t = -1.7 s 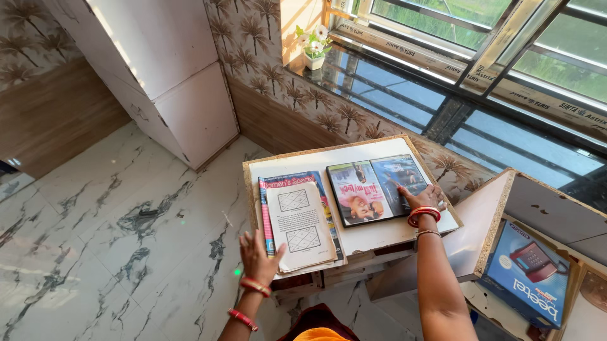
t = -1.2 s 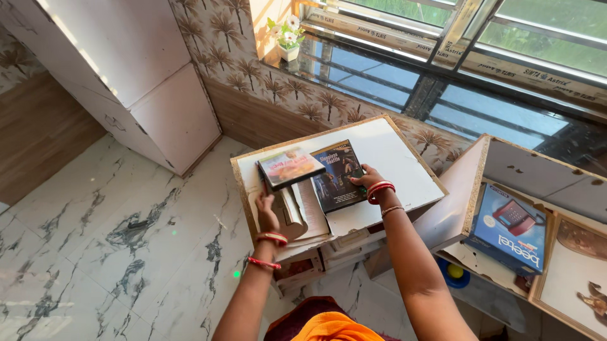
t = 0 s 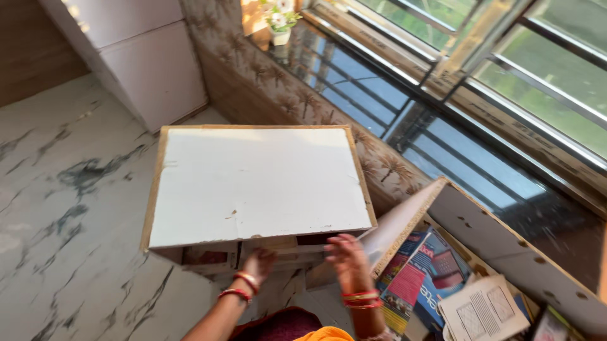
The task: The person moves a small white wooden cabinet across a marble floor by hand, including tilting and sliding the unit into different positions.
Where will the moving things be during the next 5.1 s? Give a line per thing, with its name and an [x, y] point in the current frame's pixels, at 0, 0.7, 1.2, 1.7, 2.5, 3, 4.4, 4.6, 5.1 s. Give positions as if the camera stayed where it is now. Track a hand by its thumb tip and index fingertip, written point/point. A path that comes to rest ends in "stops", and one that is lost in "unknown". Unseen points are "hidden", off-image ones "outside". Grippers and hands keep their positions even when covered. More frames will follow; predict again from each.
small white wooden cabinet: [260, 194] [259, 196] [251, 244] [270, 245] [251, 233] [229, 248] [164, 241] [164, 222] [144, 231]
left hand: [264, 240]/[273, 242] [175, 220]/[174, 217] [185, 284]/[189, 276] [221, 332]/[222, 324] [144, 321]/[155, 313] [177, 237]/[154, 217] [168, 220]/[158, 216] [179, 208]/[168, 202] [181, 210]/[171, 214]
right hand: [346, 243]/[342, 237] [253, 214]/[256, 216] [263, 256]/[266, 255] [290, 269]/[290, 269] [260, 236]/[264, 236] [261, 267]/[283, 273] [267, 303]/[277, 313] [281, 294]/[284, 309] [258, 305]/[259, 326]

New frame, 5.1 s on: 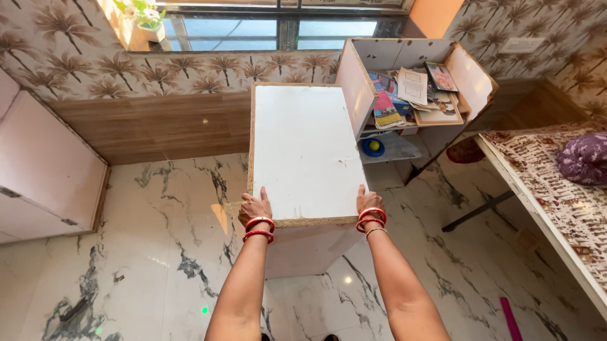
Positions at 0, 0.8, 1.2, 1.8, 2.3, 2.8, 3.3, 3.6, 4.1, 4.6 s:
small white wooden cabinet: [305, 166] [308, 187] [306, 216] [288, 206] [259, 187] [257, 194] [277, 186] [280, 182] [277, 172] [281, 192]
left hand: [262, 187]/[252, 202] [253, 242]/[254, 252] [295, 316]/[296, 322] [243, 266]/[243, 272] [214, 258]/[211, 263] [216, 269]/[209, 276] [264, 239]/[245, 263] [280, 229]/[268, 255] [283, 222]/[271, 244] [285, 244]/[288, 269]
right hand: [361, 183]/[367, 198] [373, 206]/[376, 216] [390, 224]/[391, 228] [340, 192]/[348, 198] [315, 188]/[318, 195] [314, 163]/[318, 167] [247, 113]/[241, 106] [246, 115]/[241, 114] [251, 107]/[245, 107] [264, 126]/[244, 120]

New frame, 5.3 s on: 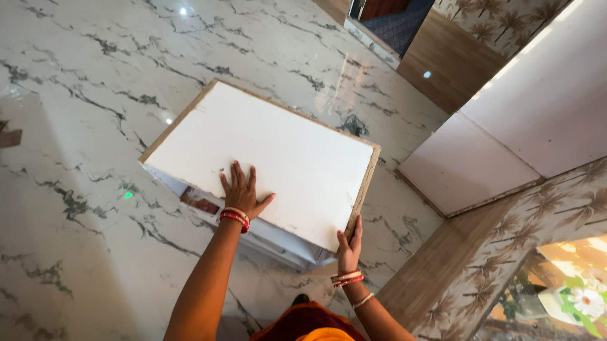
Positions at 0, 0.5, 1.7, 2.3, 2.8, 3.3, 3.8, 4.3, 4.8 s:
small white wooden cabinet: [266, 170] [266, 165] [265, 148] [278, 138] [274, 127] [277, 139] [276, 124] [268, 120] [267, 119]
left hand: [274, 196]/[251, 165] [233, 189]/[257, 162] [263, 171]/[260, 156] [274, 164]/[271, 148] [269, 165]/[268, 142] [284, 184]/[277, 161] [269, 140]/[237, 139] [238, 138]/[219, 172] [234, 147]/[230, 176]
right hand: [340, 231]/[359, 213] [350, 228]/[358, 211] [384, 155]/[380, 148] [385, 141]/[377, 135] [379, 135]/[372, 129] [388, 144]/[381, 138] [350, 83]/[346, 68] [293, 54]/[296, 55] [291, 54]/[292, 54]

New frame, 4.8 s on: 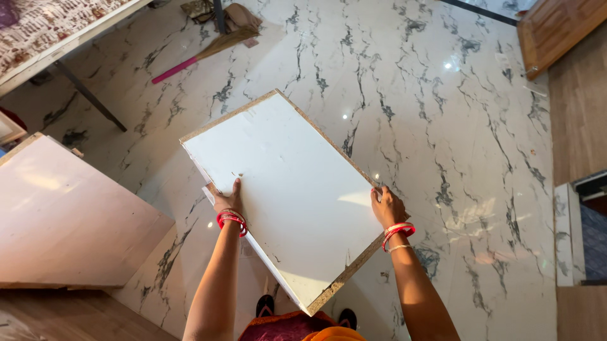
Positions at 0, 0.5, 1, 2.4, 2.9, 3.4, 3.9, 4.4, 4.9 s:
small white wooden cabinet: [286, 197] [287, 170] [290, 159] [293, 150] [305, 155] [297, 154] [289, 167] [282, 209] [307, 214]
left hand: [239, 180]/[220, 189] [252, 190]/[248, 203] [301, 213]/[255, 219] [323, 218]/[306, 220] [354, 208]/[339, 208] [310, 202]/[306, 209] [196, 148]/[171, 144] [174, 191]/[163, 181] [217, 186]/[205, 172]
right hand: [374, 190]/[379, 192] [365, 171]/[369, 168] [381, 167]/[377, 162] [388, 134]/[380, 135] [394, 119]/[386, 121] [386, 129]/[398, 122] [378, 201]/[382, 196] [377, 265]/[385, 259] [414, 276]/[419, 287]

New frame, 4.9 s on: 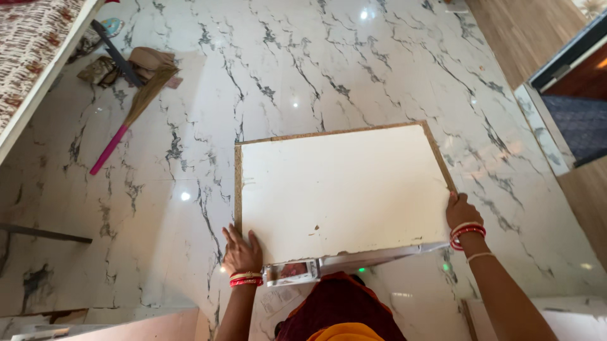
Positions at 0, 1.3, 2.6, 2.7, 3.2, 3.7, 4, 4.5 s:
small white wooden cabinet: [341, 201] [359, 111] [380, 139] [393, 160] [399, 237] [401, 267] [405, 272] [391, 247]
left hand: [251, 231]/[230, 226] [294, 150]/[292, 123] [313, 169]/[310, 147] [325, 198]/[319, 170] [300, 205]/[298, 184] [326, 196]/[322, 174] [346, 212]/[332, 204] [352, 213]/[351, 189]
right hand: [452, 192]/[458, 198] [440, 132]/[429, 113] [444, 187]/[466, 168] [415, 223]/[439, 219] [325, 269]/[334, 268] [343, 320]/[349, 315] outside [354, 334]/[348, 329]

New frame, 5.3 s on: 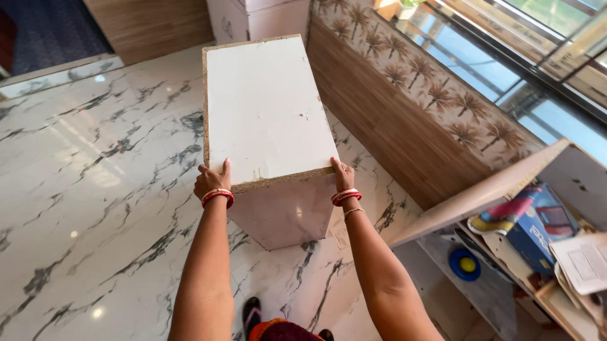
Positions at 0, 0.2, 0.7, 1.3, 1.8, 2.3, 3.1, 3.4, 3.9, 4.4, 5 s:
small white wooden cabinet: [270, 133] [274, 129] [302, 135] [354, 173] [356, 175] [352, 177] [320, 169] [293, 181] [289, 173] [270, 168] [264, 168]
left hand: [228, 159]/[206, 172] [233, 153]/[214, 164] [247, 137]/[237, 145] [311, 143]/[301, 145] [311, 142]/[304, 140] [317, 144]/[298, 143] [269, 169]/[252, 182] [248, 192]/[231, 190] [243, 186]/[229, 192] [219, 186]/[211, 192] [204, 186]/[197, 189]
right hand: [334, 159]/[330, 164] [341, 158]/[336, 162] [338, 183]/[334, 196] [356, 237]/[344, 245] [362, 217]/[375, 237] [365, 222]/[353, 240] [369, 206]/[374, 222] [349, 214]/[360, 238] [346, 215]/[355, 239] [318, 210]/[329, 232] [308, 222]/[314, 245]

